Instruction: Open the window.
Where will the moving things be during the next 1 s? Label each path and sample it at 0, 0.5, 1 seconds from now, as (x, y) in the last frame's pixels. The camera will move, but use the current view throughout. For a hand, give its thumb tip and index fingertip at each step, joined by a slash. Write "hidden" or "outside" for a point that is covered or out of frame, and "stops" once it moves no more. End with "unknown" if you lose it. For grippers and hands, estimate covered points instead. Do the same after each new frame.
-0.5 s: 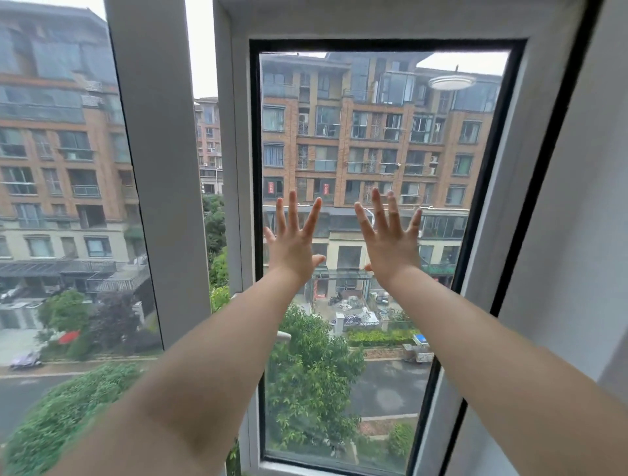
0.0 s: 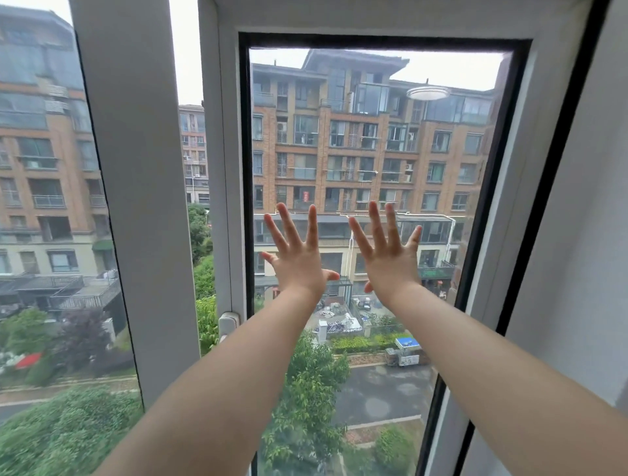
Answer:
white-framed casement window sash: (361, 270) (362, 266) (365, 256)
left hand: (342, 272)/(308, 207) (337, 262)/(307, 201) (330, 254)/(308, 195)
right hand: (372, 277)/(363, 211) (367, 267)/(351, 209) (360, 249)/(343, 203)

